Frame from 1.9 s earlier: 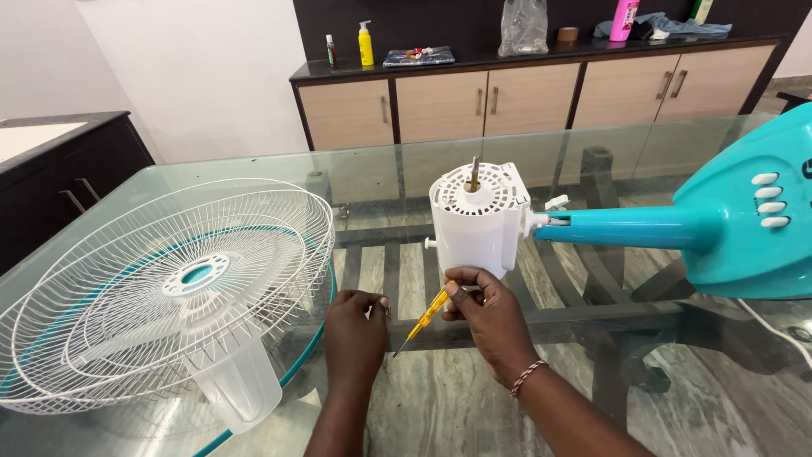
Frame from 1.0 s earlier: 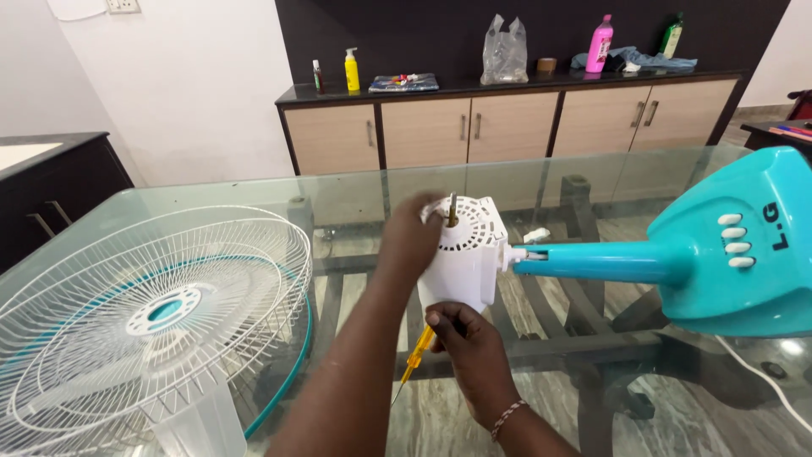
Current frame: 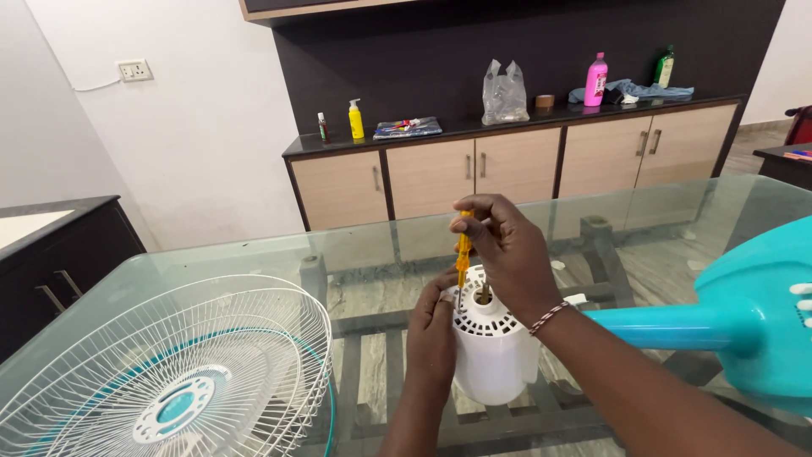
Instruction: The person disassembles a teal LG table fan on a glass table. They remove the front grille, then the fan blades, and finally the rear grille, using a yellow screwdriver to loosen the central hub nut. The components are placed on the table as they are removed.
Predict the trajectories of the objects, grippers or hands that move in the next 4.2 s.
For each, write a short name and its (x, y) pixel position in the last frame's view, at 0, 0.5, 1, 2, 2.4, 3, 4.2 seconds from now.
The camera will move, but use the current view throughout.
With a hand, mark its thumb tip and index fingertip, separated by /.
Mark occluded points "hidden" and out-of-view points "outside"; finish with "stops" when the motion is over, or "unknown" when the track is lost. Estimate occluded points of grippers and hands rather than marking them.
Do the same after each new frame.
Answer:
left hand: (447, 296)/(460, 276) (452, 299)/(466, 284) (453, 301)/(469, 287) (458, 288)/(459, 283) (465, 290)/(454, 288) (453, 280)/(450, 274) (460, 270)/(439, 275)
right hand: (456, 223)/(456, 213) (456, 231)/(459, 220) (457, 235)/(457, 224) (438, 260)/(445, 227) (443, 255)/(446, 222) (437, 252)/(446, 226) (443, 258)/(444, 227)

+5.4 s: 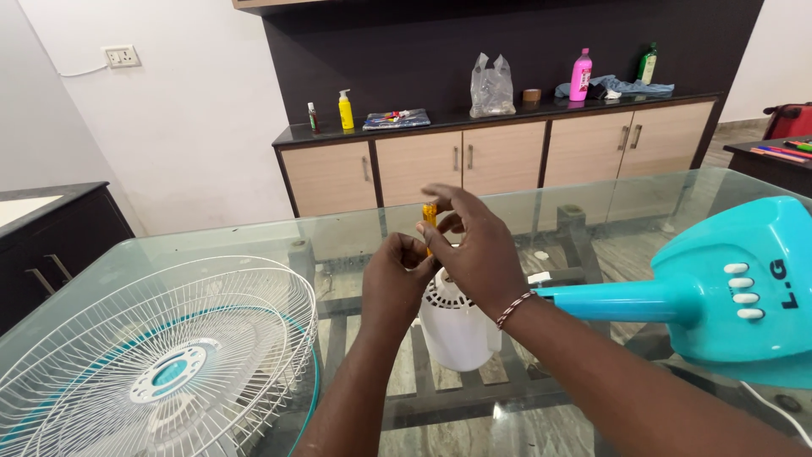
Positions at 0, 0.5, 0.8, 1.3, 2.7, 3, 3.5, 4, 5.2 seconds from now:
yellow screwdriver: (430, 236) (443, 224) (464, 224) (469, 228) (466, 231) (467, 231) (469, 227) (471, 221) (442, 219)
left hand: (438, 256)/(421, 258) (431, 273)/(430, 259) (428, 286)/(426, 276) (427, 280)/(419, 279) (358, 386)/(361, 386) (355, 379)/(357, 382) (350, 369)/(350, 374) (355, 315)/(363, 310) (438, 250)/(446, 253)
right hand: (421, 228)/(426, 192) (437, 218)/(445, 177) (460, 215)/(477, 182) (463, 225)/(483, 191) (464, 221)/(486, 188) (464, 223)/(486, 188) (465, 220)/(487, 187) (473, 208)/(492, 177) (438, 209)/(433, 176)

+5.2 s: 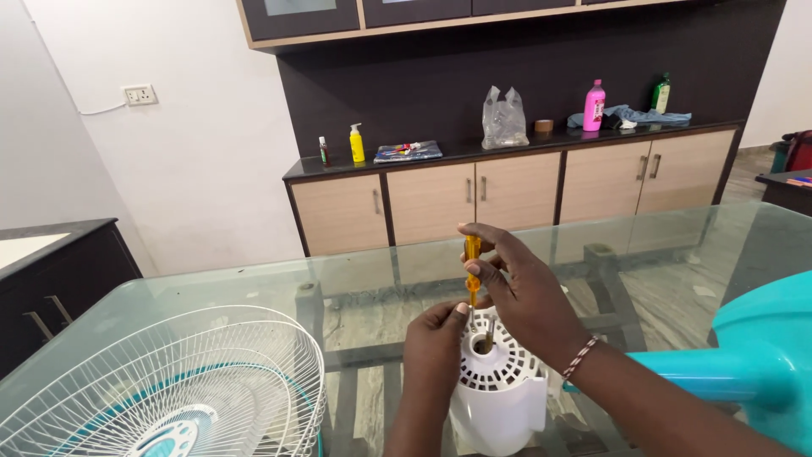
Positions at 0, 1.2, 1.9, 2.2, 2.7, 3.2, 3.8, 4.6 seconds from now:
yellow screwdriver: (473, 278) (489, 263) (477, 279) (476, 281) (459, 283) stops
left hand: (464, 305)/(471, 306) (462, 328)/(465, 313) stops
right hand: (468, 267)/(462, 228) (489, 255)/(492, 218) (477, 270)/(471, 234) (476, 273)/(469, 237) (448, 275)/(442, 244) (443, 271)/(447, 244) stops

